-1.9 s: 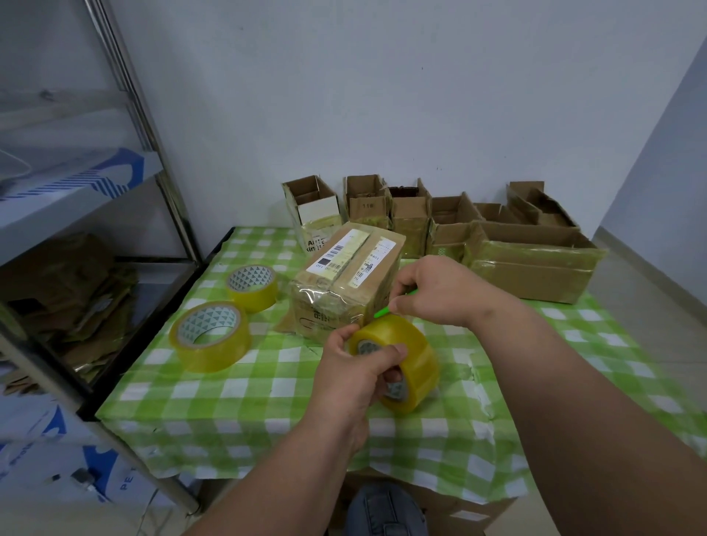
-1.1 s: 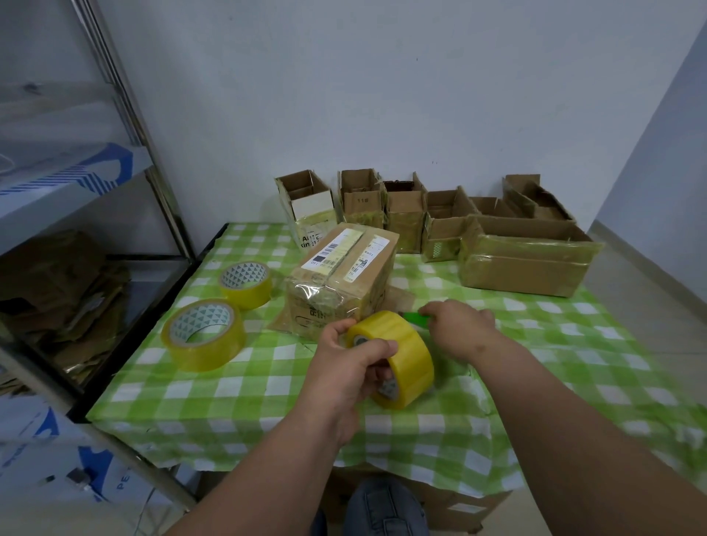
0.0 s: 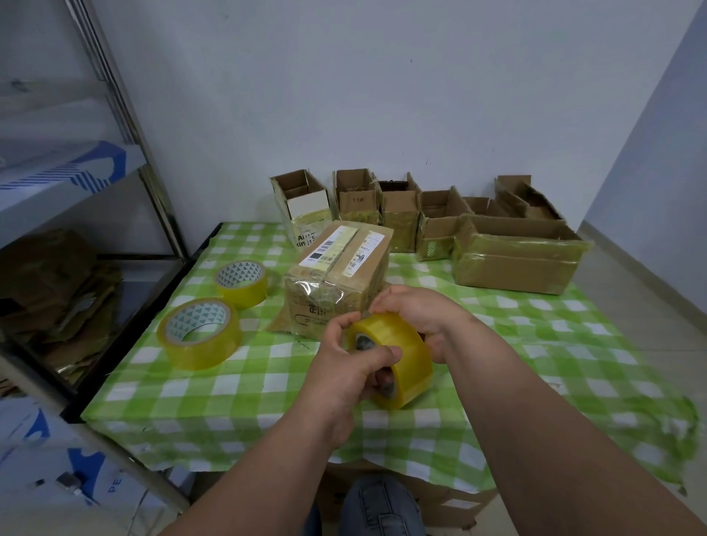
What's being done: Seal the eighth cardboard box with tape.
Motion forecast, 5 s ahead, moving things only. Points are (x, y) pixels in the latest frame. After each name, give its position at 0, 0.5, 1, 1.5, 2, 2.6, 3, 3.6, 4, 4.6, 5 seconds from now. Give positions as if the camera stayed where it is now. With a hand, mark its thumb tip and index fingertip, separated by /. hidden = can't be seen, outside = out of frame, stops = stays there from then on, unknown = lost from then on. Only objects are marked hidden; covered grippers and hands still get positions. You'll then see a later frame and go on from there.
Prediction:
yellowish packing tape roll: (389, 359) (389, 359) (396, 358) (431, 347) (455, 325) (454, 333) stops
left hand: (401, 354)/(367, 315) (402, 357)/(366, 316) (352, 276)/(366, 245) (353, 292)/(380, 285) (311, 267)/(335, 247) (291, 284)/(291, 274) (301, 294)/(300, 283) (310, 297)/(297, 267) (302, 304)/(319, 272) (321, 296)/(317, 268) (332, 301)/(318, 271)
right hand: (371, 310)/(370, 310) (373, 312)/(372, 310) (376, 309)/(377, 309) (415, 299)/(412, 301) (425, 337)/(414, 325) (344, 329)/(370, 288) (380, 298)/(375, 289) (372, 297)/(392, 269) (368, 297)/(372, 268) (364, 299)/(374, 269) (358, 299)/(372, 270)

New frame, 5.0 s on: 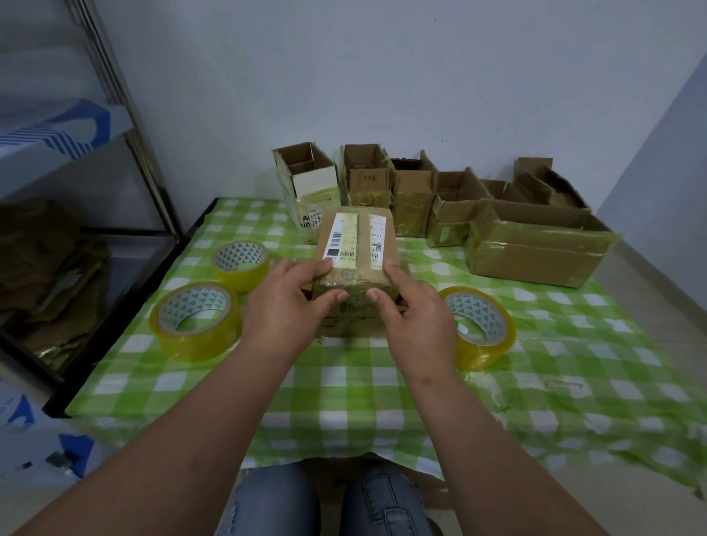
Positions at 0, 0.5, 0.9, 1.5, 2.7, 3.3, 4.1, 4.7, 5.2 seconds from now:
brown cardboard box with white labels: (355, 271) (354, 271) (354, 271) (354, 271) (385, 207) (349, 192) (186, 180) (255, 175) (262, 192)
left hand: (345, 290)/(329, 257) (333, 287)/(326, 252) (347, 299)/(330, 257) (317, 293)/(317, 253) (408, 303)/(372, 235) (291, 242)/(237, 233) (165, 189)/(161, 194) (244, 164)/(240, 178) (247, 184)/(243, 189)
right hand: (374, 289)/(389, 257) (381, 281)/(387, 261) (358, 294)/(387, 261) (378, 283)/(387, 260) (370, 249)/(446, 249) (436, 224)/(367, 236) (230, 230)/(247, 202) (274, 202)/(290, 197) (290, 220)/(304, 205)

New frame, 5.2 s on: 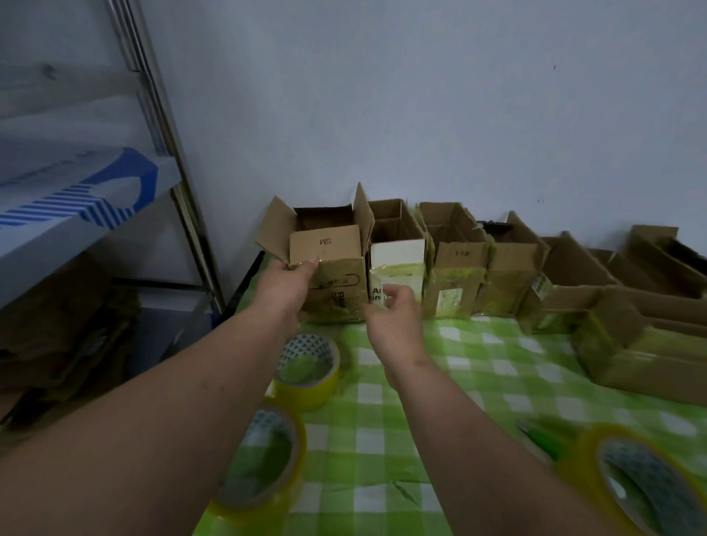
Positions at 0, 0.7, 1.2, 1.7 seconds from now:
left hand: (312, 256)/(304, 259) (306, 251)/(288, 253) (325, 276)/(284, 249) (336, 314)/(298, 283)
right hand: (364, 305)/(379, 284) (380, 309)/(413, 280) (412, 323)/(432, 293) (441, 365)/(448, 321)

